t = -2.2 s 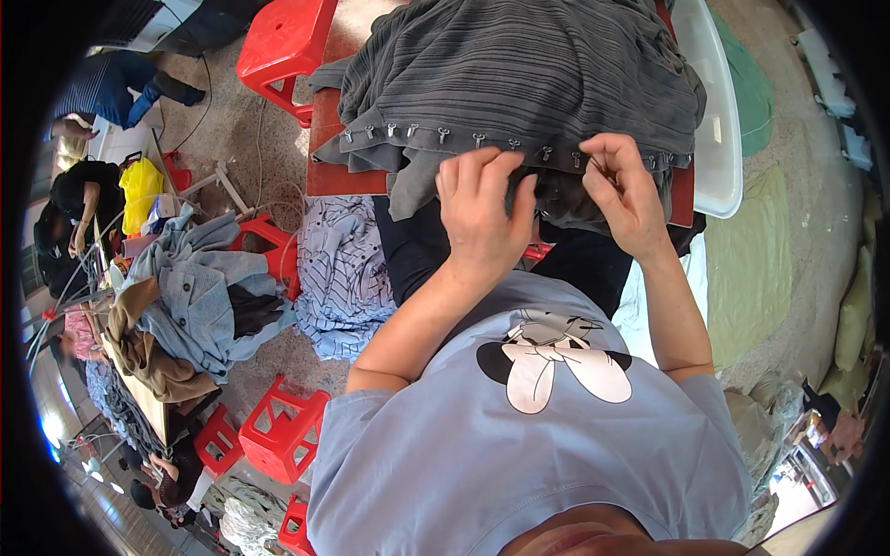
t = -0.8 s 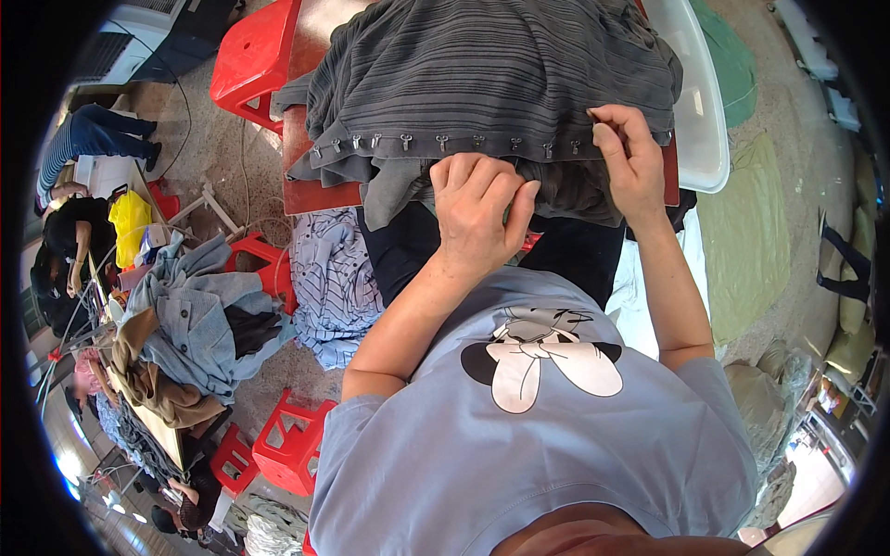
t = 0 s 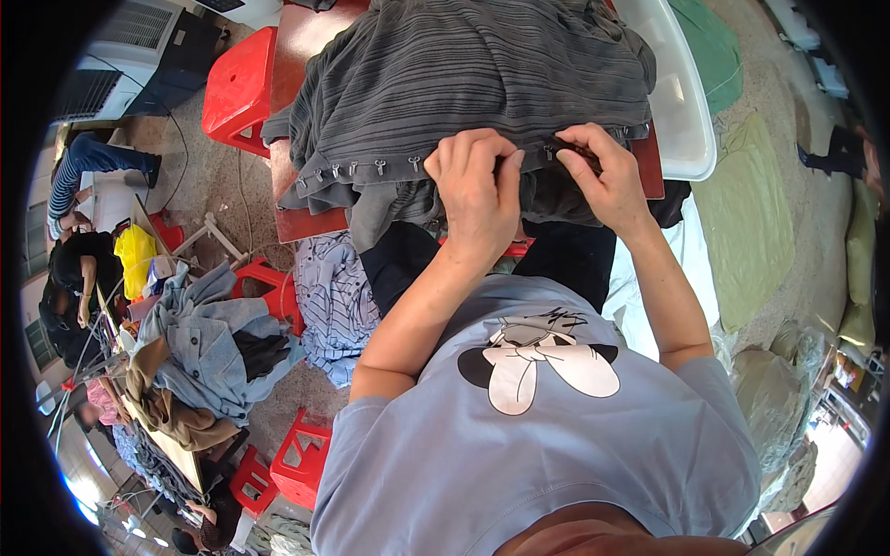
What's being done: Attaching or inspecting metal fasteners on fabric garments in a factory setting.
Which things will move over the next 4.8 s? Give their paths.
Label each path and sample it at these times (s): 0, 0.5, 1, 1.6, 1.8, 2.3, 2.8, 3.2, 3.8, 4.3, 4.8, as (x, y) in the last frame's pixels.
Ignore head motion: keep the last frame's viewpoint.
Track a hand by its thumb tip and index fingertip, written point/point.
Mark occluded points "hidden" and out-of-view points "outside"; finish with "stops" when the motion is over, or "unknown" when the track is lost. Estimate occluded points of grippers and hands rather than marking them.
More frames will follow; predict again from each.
gray ribbed garment with metal hooks: (470, 90) (471, 93) (469, 94) (472, 88) (475, 90) (474, 91) (475, 91) (479, 91) (483, 87) stops
small black thread snips: (573, 149) (525, 154) (514, 154) (581, 147) (568, 151) (548, 152) (563, 161) (587, 175) (597, 151) (580, 151) (597, 152)
left hand: (513, 158)/(510, 153) (493, 155)/(489, 154) (491, 153)/(489, 153) (523, 150)/(524, 142) (521, 157)/(520, 151) (522, 162)/(522, 155) (515, 166)/(511, 149) (547, 215)/(554, 207) (544, 147)/(549, 139) (544, 146)/(547, 140) (546, 154)/(548, 144)
right hand: (563, 151)/(564, 135) (531, 162)/(538, 146) (524, 161)/(534, 154) (568, 149)/(573, 137) (565, 155)/(571, 142) (555, 159)/(560, 146) (571, 166)/(575, 156) (587, 179)/(589, 167) (590, 154)/(597, 143) stops

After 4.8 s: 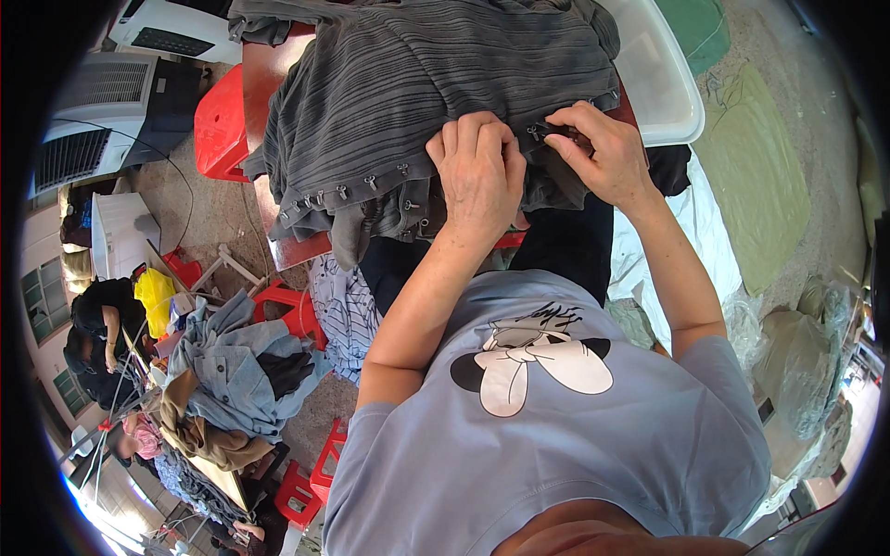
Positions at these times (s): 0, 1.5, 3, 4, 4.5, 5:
gray ribbed garment with metal hooks: (437, 90) (434, 95) (439, 93) (457, 86) stops
small black thread snips: (562, 132) (575, 153) (584, 120) (568, 132) (567, 133) (614, 118)
left hand: (510, 145)/(508, 134) (519, 155)/(519, 149) (558, 202)/(550, 198) (538, 137)/(535, 133) (545, 147)/(544, 143) (569, 137)/(572, 121)
right hand: (550, 142)/(555, 124) (556, 160)/(560, 145) (575, 124)/(580, 112) (569, 140)/(576, 123) (572, 141)/(577, 126) (602, 116)/(601, 106)

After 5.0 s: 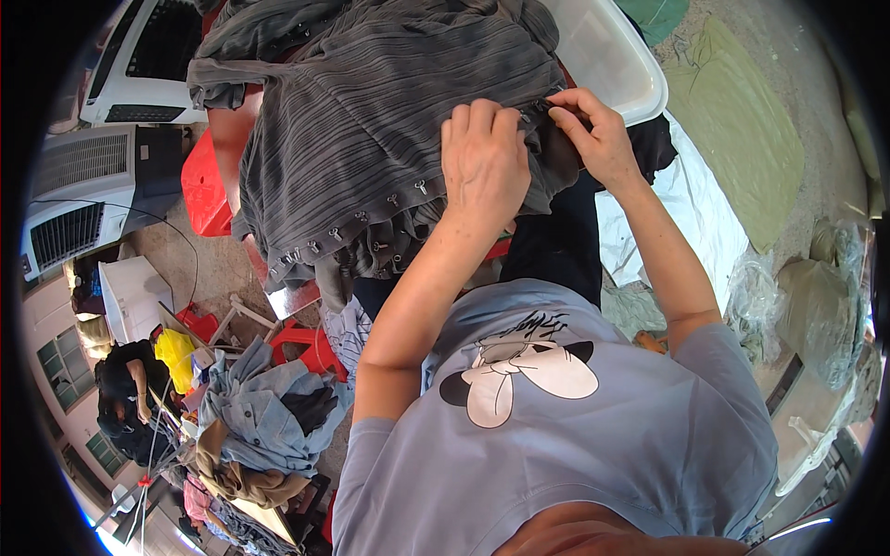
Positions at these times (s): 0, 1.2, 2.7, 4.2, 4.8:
gray ribbed garment with metal hooks: (398, 118) (401, 106) (424, 104) (431, 106) (424, 105)
small black thread snips: (566, 111) (562, 89) (583, 143) (588, 136) (571, 136)
left hand: (521, 143)/(520, 127) (514, 135)/(510, 115) (558, 150)/(560, 143) (543, 164)/(541, 151) (528, 131)/(528, 129)
right hand: (553, 113)/(551, 102) (550, 94)/(558, 93) (588, 123)/(578, 112) (586, 139)/(584, 136) (574, 139)/(573, 132)

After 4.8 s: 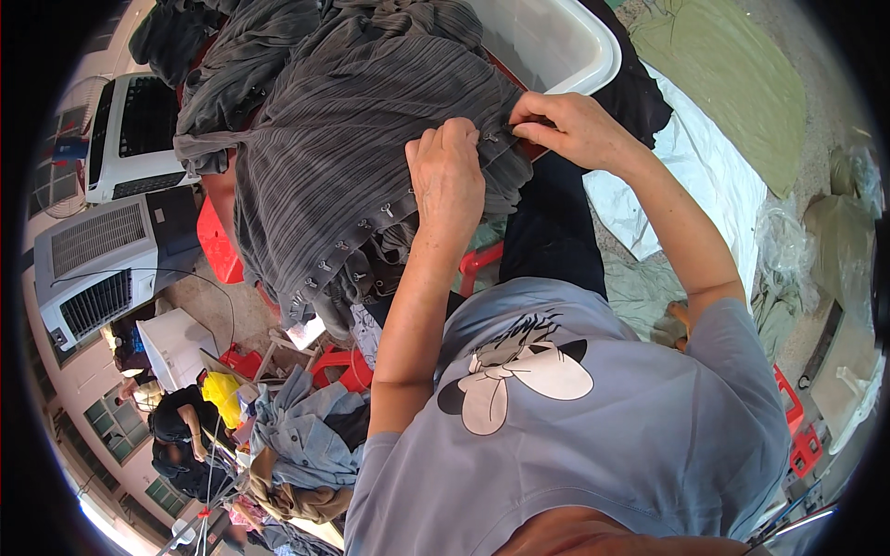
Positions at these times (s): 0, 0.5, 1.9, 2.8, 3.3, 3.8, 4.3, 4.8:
small black thread snips: (520, 126) (497, 131) (553, 119) (538, 114) (534, 114) (541, 101) (555, 118) (545, 101)
left hand: (472, 135)/(472, 133) (470, 136)/(470, 132) (516, 124)/(512, 122) (509, 123)/(510, 121) (512, 120)/(513, 118) (514, 131)/(517, 133) (461, 221)/(467, 193) (523, 133)/(515, 115)
right hand: (522, 130)/(523, 122) (499, 133)/(501, 126) (544, 126)/(549, 105) (545, 122)/(553, 106) (543, 115)/(544, 105) (546, 106)/(545, 96) (556, 133)/(541, 107) (540, 118)/(543, 119)

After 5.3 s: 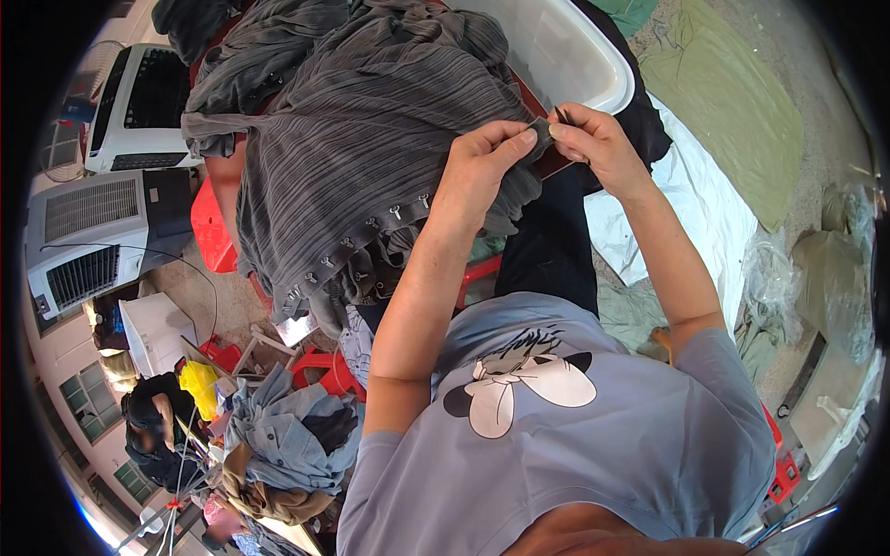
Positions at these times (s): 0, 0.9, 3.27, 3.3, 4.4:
gray ribbed garment with metal hooks: (375, 142) (372, 144) (370, 148) (370, 148) (356, 154)
small black thread snips: (562, 117) (574, 140) (546, 140) (545, 139) (554, 122)
left hand: (526, 133)/(536, 135) (521, 129)/(527, 130) (496, 143)/(495, 118) (495, 142)/(496, 118) (502, 141)/(486, 115)
right hand: (552, 129)/(552, 136) (548, 141)/(551, 131) (535, 145)/(534, 122) (535, 145)/(532, 121) (531, 127)/(525, 134)

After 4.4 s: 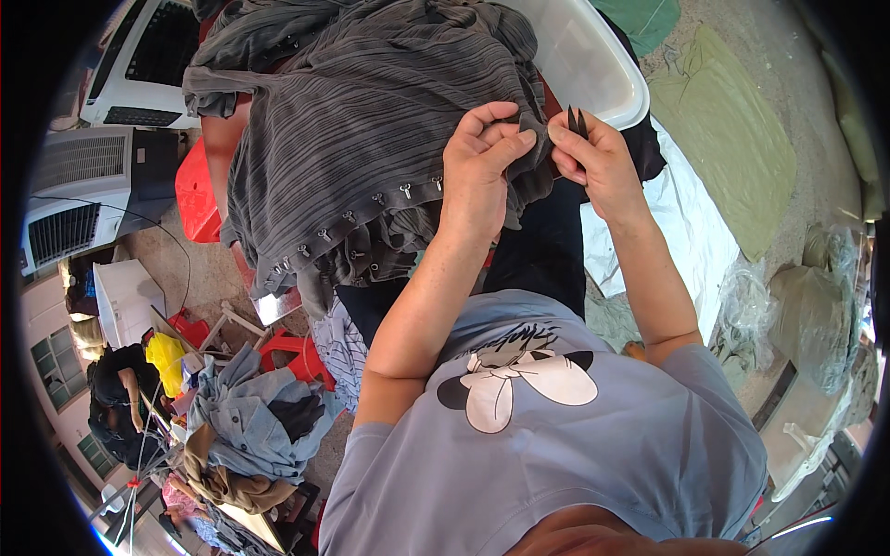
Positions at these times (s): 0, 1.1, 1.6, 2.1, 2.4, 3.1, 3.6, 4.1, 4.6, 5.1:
small black thread snips: (577, 125) (577, 147) (574, 149) (570, 147) (575, 150) (575, 149) (569, 122) (579, 115) (559, 148) (557, 143)
right hand: (554, 125)/(546, 131) (562, 145)/(567, 129) (555, 148)/(565, 134) (549, 149)/(560, 134) (556, 146)/(563, 136) (556, 148)/(563, 134) (561, 132)/(558, 122) (554, 108)/(554, 109) (550, 154)/(562, 137) (554, 148)/(562, 135)

